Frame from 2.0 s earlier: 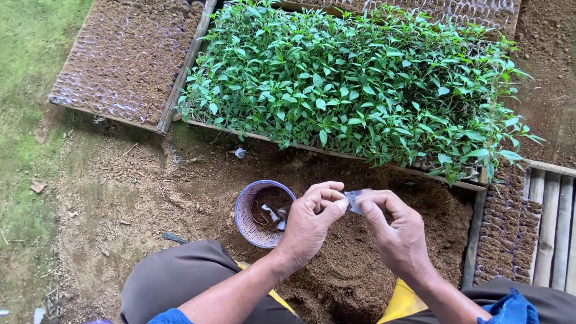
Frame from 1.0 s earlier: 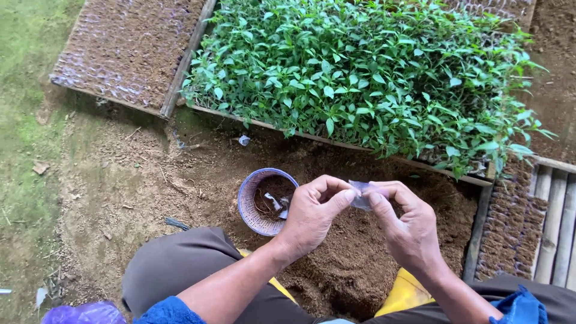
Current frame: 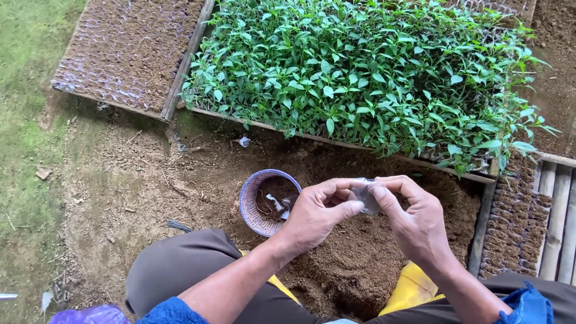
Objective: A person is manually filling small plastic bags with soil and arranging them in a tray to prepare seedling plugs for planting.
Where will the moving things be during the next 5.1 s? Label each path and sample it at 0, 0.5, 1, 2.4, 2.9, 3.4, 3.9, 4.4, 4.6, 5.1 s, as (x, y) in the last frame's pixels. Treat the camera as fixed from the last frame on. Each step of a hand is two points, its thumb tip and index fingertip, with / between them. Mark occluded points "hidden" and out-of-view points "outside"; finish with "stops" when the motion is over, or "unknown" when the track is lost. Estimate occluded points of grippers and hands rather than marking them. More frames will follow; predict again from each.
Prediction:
small clear plastic seedling bag: (366, 196) (367, 192) (364, 192) (331, 171) (340, 177) (339, 180) (342, 182) (343, 179) (344, 180) (346, 203)
left hand: (361, 206)/(367, 184) (368, 212)/(365, 196) (357, 208)/(359, 188) (327, 196)/(330, 168) (339, 202)/(342, 170) (335, 210)/(337, 174) (338, 214)/(342, 177) (340, 212)/(342, 176) (341, 213)/(343, 177) (335, 221)/(348, 204)
right hand: (376, 191)/(370, 188) (380, 187)/(373, 191) (378, 188)/(371, 189) (302, 230)/(307, 220) (347, 190)/(334, 211) (346, 202)/(340, 191) (348, 194)/(341, 195) (343, 200)/(336, 193) (344, 199)/(337, 195) (395, 155)/(377, 176)

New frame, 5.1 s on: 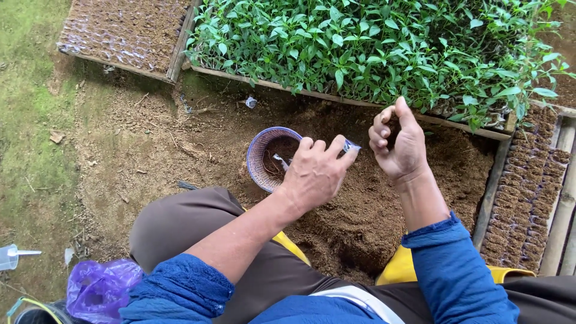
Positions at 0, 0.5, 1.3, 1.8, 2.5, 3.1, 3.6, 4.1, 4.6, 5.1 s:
left hand: (340, 165)/(354, 148) (345, 175)/(353, 164) (339, 165)/(352, 147) (333, 156)/(345, 143) (330, 158)/(343, 143) (334, 161)/(346, 143) (335, 162)/(347, 148) (342, 174)/(355, 162) (340, 172)/(354, 161) (330, 163)/(339, 153)
right hand: (404, 97)/(384, 119) (389, 94)/(373, 128) (408, 100)/(366, 92) (365, 136)/(351, 133) (351, 163)/(350, 148) (350, 170)/(345, 169) (398, 113)/(373, 127) (392, 103)/(377, 137) (371, 124)/(353, 141) (366, 141)/(343, 140)

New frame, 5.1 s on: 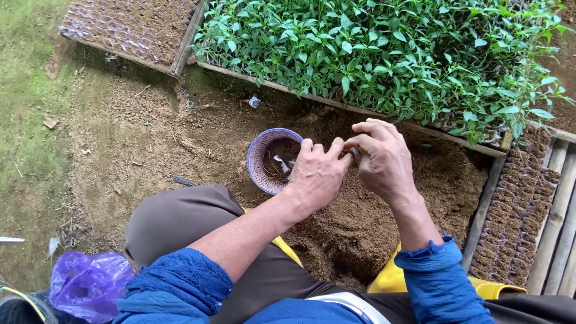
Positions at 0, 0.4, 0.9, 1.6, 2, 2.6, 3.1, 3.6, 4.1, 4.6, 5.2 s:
small clear plastic seedling bag: (354, 154) (345, 149) (355, 136) (351, 140) (350, 140) (352, 143) (353, 140) (353, 142) (355, 136) (352, 131) (359, 137)
left hand: (334, 168)/(343, 159) (336, 176)/(348, 154) (337, 161)/(334, 131) (362, 154)/(362, 136) (361, 154)/(360, 138) (360, 156)/(360, 148) (362, 152)/(361, 144) (359, 151)/(361, 137) (365, 146)/(367, 130) (364, 142)/(361, 112) (371, 150)/(371, 123)
right hand: (370, 149)/(347, 147) (353, 166)/(344, 133) (346, 148)/(345, 138) (345, 152)/(341, 133) (371, 147)/(361, 118) (372, 144)/(346, 137) (378, 140)/(349, 133) (381, 142)/(349, 136) (384, 133)/(375, 114) (366, 191)/(370, 181) (348, 192)/(341, 195)

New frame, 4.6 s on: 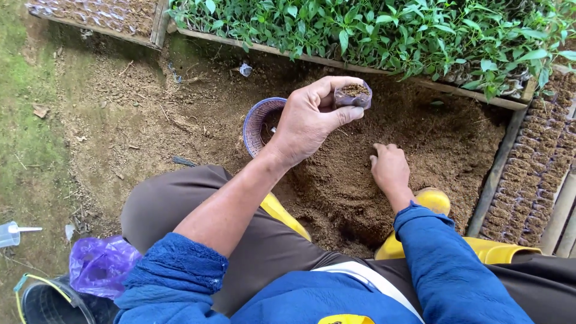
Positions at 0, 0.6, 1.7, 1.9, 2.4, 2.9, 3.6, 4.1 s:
small clear plastic seedling bag: (353, 95) (361, 102) (402, 104) (408, 108) (405, 113) (410, 109) (394, 89) (391, 87)
left hand: (367, 107)/(363, 72) (376, 116)/(375, 84) (407, 125)/(419, 93) (411, 129)/(422, 96) (410, 132)/(416, 108) (414, 130)/(421, 109) (403, 111)/(412, 83) (401, 108)/(409, 83)
right hand: (373, 157)/(377, 146) (354, 161)/(346, 163) outside/(495, 34) outside/(485, 46) (473, 12)/(462, 74) (457, 33)/(411, 79) (454, 77)/(403, 48) (432, 76)/(400, 76)

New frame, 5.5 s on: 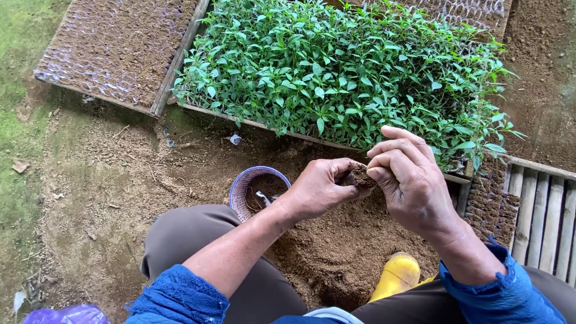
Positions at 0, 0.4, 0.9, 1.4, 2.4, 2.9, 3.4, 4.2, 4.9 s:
left hand: (370, 192)/(372, 177) (371, 192)/(373, 174) (371, 194)/(373, 174) (367, 192)/(372, 173) (366, 192)/(370, 173) (362, 193)/(367, 179) (359, 192)/(363, 184) stops
right hand: (371, 168)/(373, 169) (391, 147)/(379, 170) (406, 152)/(395, 138) (388, 159)/(377, 144) (403, 173)/(378, 143) (402, 186)/(348, 169) (361, 202)/(346, 170) (359, 206)/(342, 171) (354, 201)/(344, 172)

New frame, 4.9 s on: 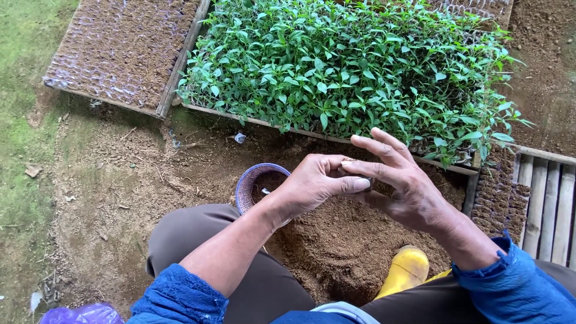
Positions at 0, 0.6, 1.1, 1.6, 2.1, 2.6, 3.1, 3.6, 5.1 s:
small clear plastic seedling bag: (356, 174) (353, 176) (350, 184) (344, 176) (335, 178) (566, 150) (521, 170) (518, 180) (515, 171)
left hand: (365, 185)/(370, 177) (365, 192)/(372, 175) (363, 195)/(363, 191) (346, 192)/(354, 147) (356, 193)/(351, 132) (328, 219)/(320, 165) (295, 228)/(285, 193) (309, 217)/(301, 189) (272, 217)/(269, 212)
right hand: (359, 194)/(348, 165) (360, 193)/(348, 162) (381, 209)/(340, 174) (351, 191)/(348, 163) (360, 182)/(360, 183) (573, 155)/(560, 146) (527, 175)/(524, 164) (533, 190)/(513, 167) (533, 168)/(523, 160)

